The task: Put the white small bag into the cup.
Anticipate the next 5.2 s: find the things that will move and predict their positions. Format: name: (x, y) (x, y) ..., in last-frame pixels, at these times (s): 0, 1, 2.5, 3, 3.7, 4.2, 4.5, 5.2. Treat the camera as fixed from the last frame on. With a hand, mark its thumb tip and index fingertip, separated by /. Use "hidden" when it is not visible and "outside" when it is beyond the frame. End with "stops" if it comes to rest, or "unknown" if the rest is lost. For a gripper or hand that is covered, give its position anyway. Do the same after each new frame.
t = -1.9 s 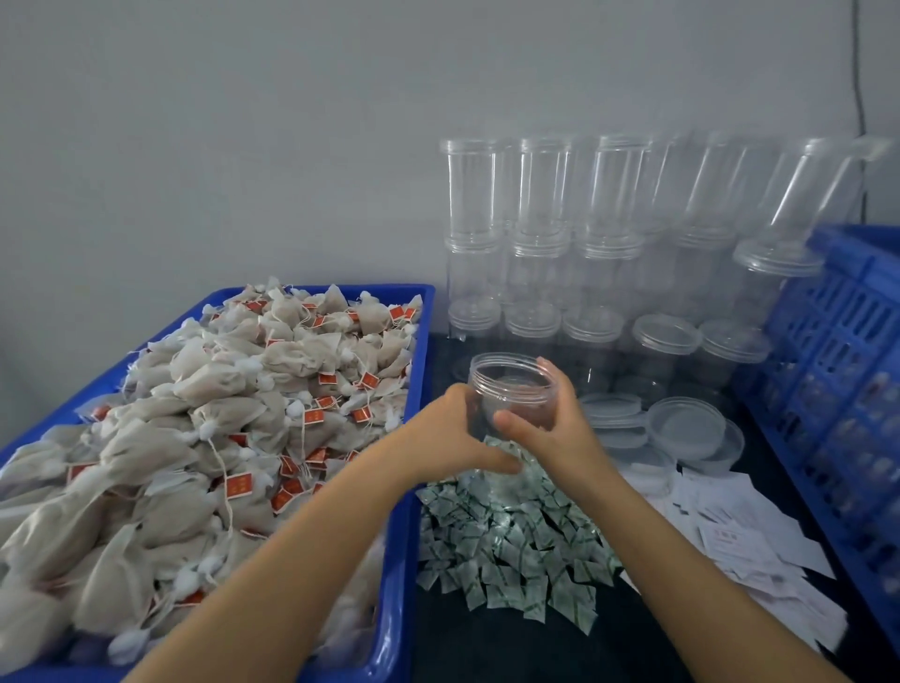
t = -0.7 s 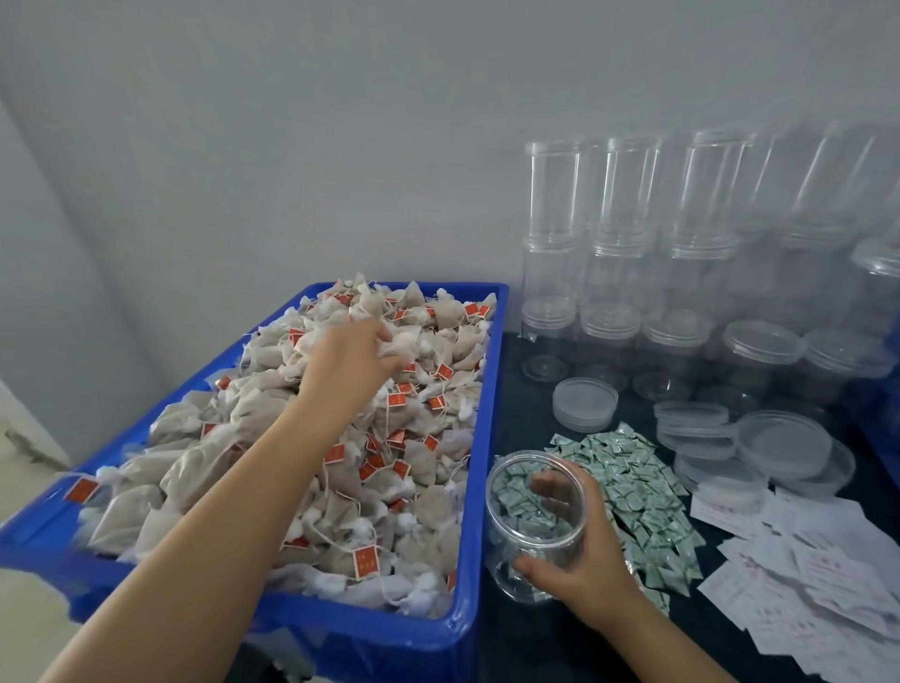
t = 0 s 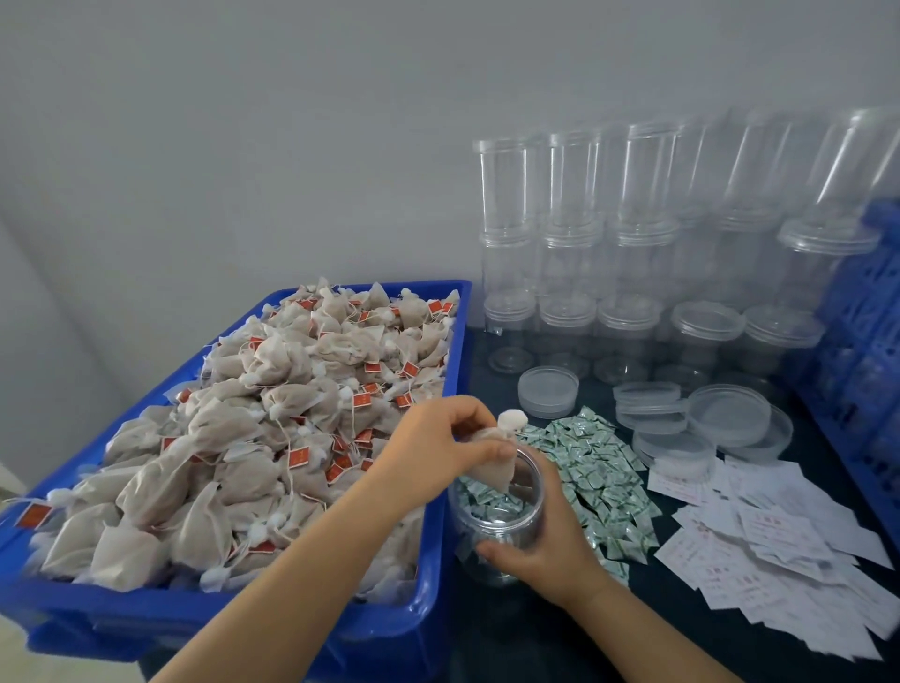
white tea bag: (271, 362) (271, 362) (284, 358) (330, 324) (498, 433) (509, 472) (504, 484) (495, 502)
left hand: (517, 448)/(500, 444) (521, 491)/(504, 488) (287, 365)/(280, 371) (348, 321)/(326, 309) (508, 434)/(495, 421) (506, 471)/(496, 461) (504, 471)/(502, 466) (478, 443)/(484, 444)

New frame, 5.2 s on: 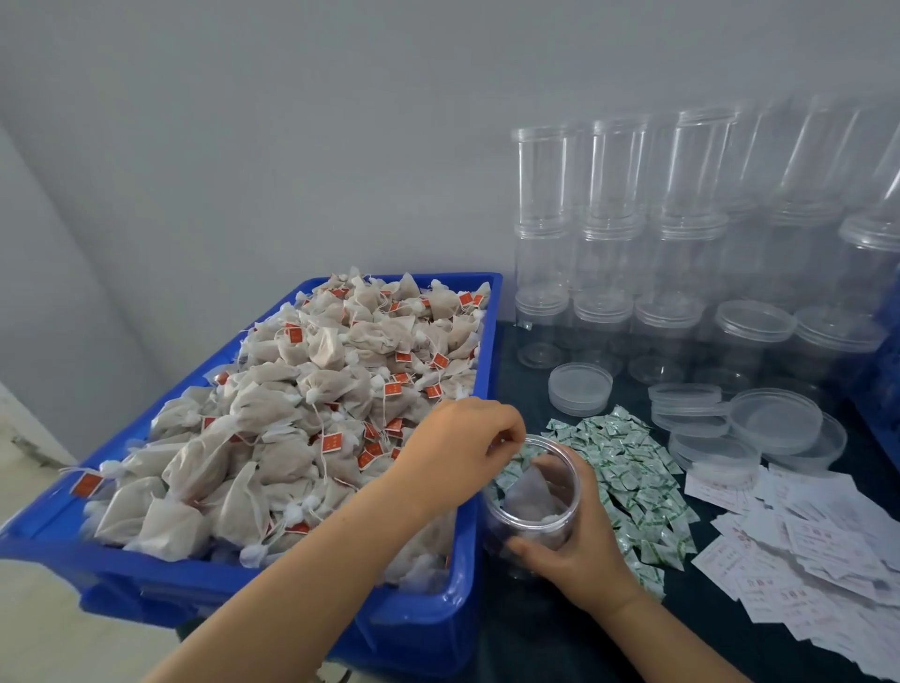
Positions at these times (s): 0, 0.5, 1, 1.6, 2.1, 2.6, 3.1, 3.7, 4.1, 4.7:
white tea bag: (326, 348) (323, 337) (320, 328) (334, 323) (477, 368) (528, 440) (525, 468) (526, 498) stops
left hand: (512, 436)/(519, 438) (339, 344)/(344, 313) (339, 354)/(336, 339) (343, 329)/(337, 321) (497, 372)/(494, 345) (546, 451)/(543, 418) (546, 476)/(545, 437) (543, 461)/(529, 451) (511, 419)/(506, 407) (362, 392)/(346, 352)

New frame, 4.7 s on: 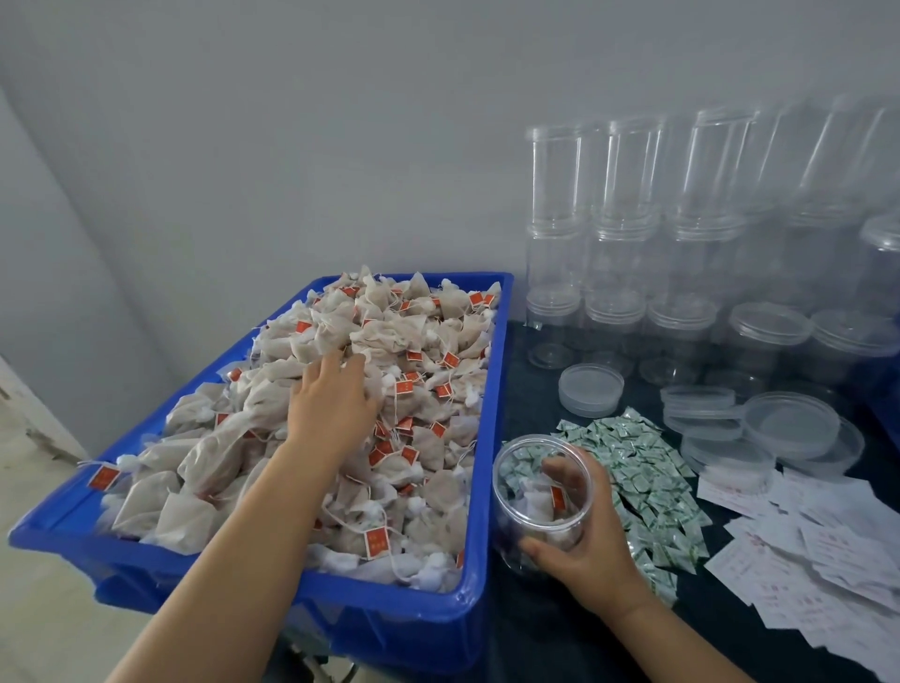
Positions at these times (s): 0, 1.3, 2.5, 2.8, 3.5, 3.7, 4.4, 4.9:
transparent plastic cup: (540, 504) (539, 504) (546, 517) (547, 522) (539, 502) stops
white tea bag: hidden (502, 405) (556, 511) (560, 517) (545, 506) stops
white tea bag: hidden (365, 381) (365, 381) (365, 381) hidden hidden hidden (385, 368)
left hand: (373, 390)/(358, 350) (524, 417)/(514, 395) (576, 486)/(581, 484) (574, 485)/(580, 489) (411, 355)/(416, 342) (385, 379)/(384, 348) (365, 385)/(370, 373) (377, 365)/(373, 363)

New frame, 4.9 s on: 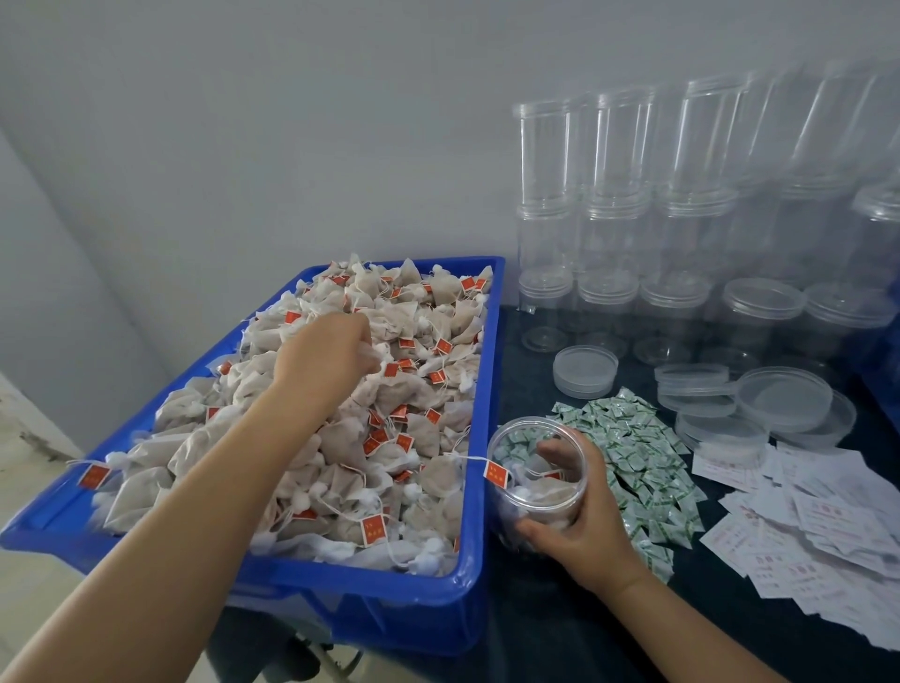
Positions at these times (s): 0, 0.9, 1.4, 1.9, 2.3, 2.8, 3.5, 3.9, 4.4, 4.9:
white tea bag: (375, 355) (497, 432) (532, 456) (553, 468) (554, 468) hidden hidden hidden hidden hidden
left hand: (368, 353)/(363, 351) (517, 447)/(506, 430) (542, 453)/(545, 435) (540, 454)/(544, 444) (545, 451)/(543, 451) (532, 473)/(541, 477) (633, 433)/(616, 424) (620, 461)/(614, 442) (621, 449)/(625, 442) (626, 385)/(613, 378)

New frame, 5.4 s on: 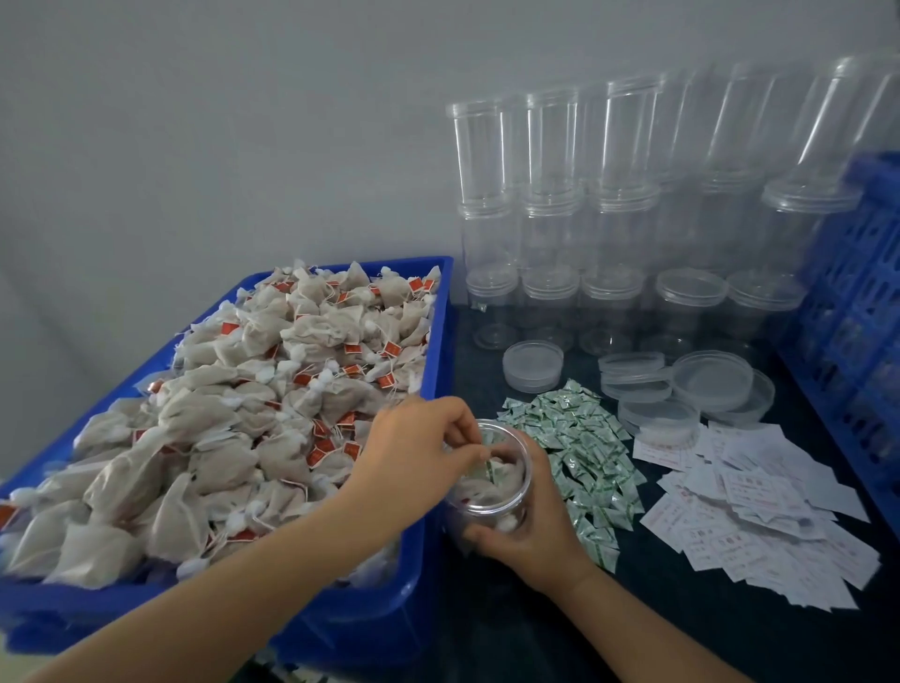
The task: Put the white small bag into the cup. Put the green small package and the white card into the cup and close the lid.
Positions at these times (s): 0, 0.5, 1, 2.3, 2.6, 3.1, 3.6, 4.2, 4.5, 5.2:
transparent plastic cup: (488, 487) (492, 487) (609, 498) (744, 553) (748, 553) (738, 552) (748, 555) (738, 554) (743, 549) (757, 549)
small green packet: (489, 466) (498, 479) (606, 485) (738, 538) (740, 537) (734, 536) hidden hidden hidden hidden
white card with red print: hidden hidden hidden (754, 480) (750, 473) (787, 451) (762, 538) (746, 539) (742, 536) (726, 484)
left hand: (491, 445)/(478, 448) (501, 447)/(477, 451) (590, 368)/(579, 373) (754, 472)/(731, 469) (747, 461)/(722, 460) (765, 437)/(756, 438) (774, 507)/(750, 491) (768, 472)/(737, 451) (678, 440)/(690, 422) (672, 496)/(700, 492)
right hand: (457, 521)/(488, 429) (462, 524)/(494, 432) (586, 536)/(623, 430) (721, 578)/(749, 487) (720, 583)/(761, 479) (721, 579)/(745, 484) (712, 576)/(767, 477) (714, 581)/(744, 486) (718, 599)/(791, 469) (719, 549)/(681, 456)

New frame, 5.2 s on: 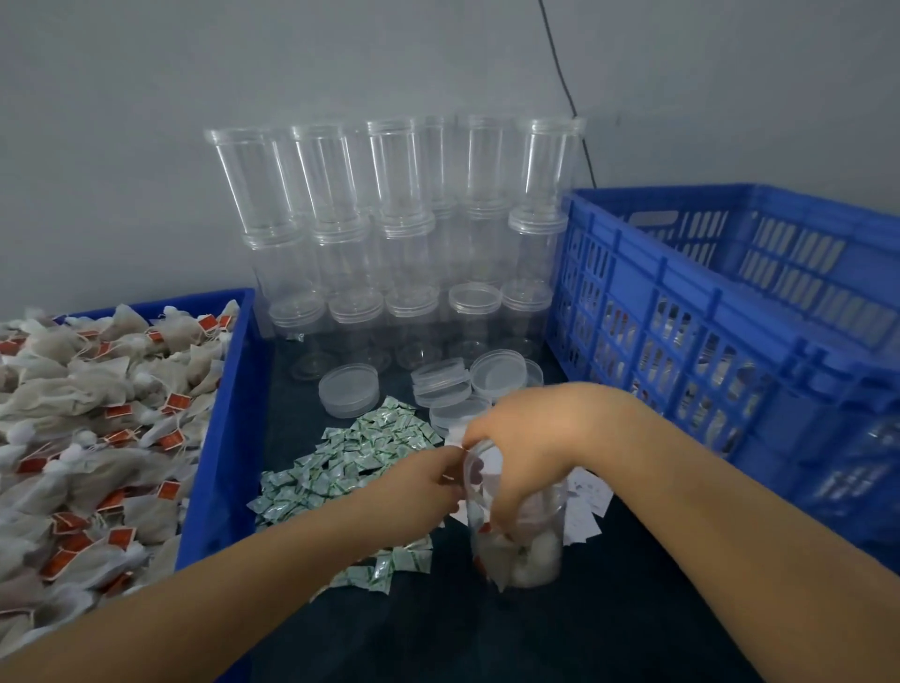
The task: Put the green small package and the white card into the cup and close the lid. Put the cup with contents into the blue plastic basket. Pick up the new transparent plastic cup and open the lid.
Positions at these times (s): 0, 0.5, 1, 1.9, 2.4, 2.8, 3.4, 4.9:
transparent plastic cup: (516, 514) (733, 51) (840, 286) hidden hidden hidden hidden hidden
white card with red print: (491, 466) (763, 33) hidden hidden hidden hidden hidden hidden
transparent plastic cup with lid: (399, 168) (399, 168) (399, 168) (399, 168) (399, 168) (399, 168) (393, 173) (356, 442)
left hand: (460, 487)/(483, 477) (463, 486)/(491, 483) (480, 476)/(506, 477) (495, 467)/(519, 469) (471, 440)/(495, 439) (358, 414)/(382, 406) (314, 412)/(335, 412) (365, 425)/(382, 407)
right hand: (485, 525)/(462, 450) outside (829, 292)/(815, 236) (837, 353)/(775, 338) (687, 100)/(686, 106) (383, 139)/(405, 111) (352, 132)/(407, 111) (391, 396)/(365, 450)

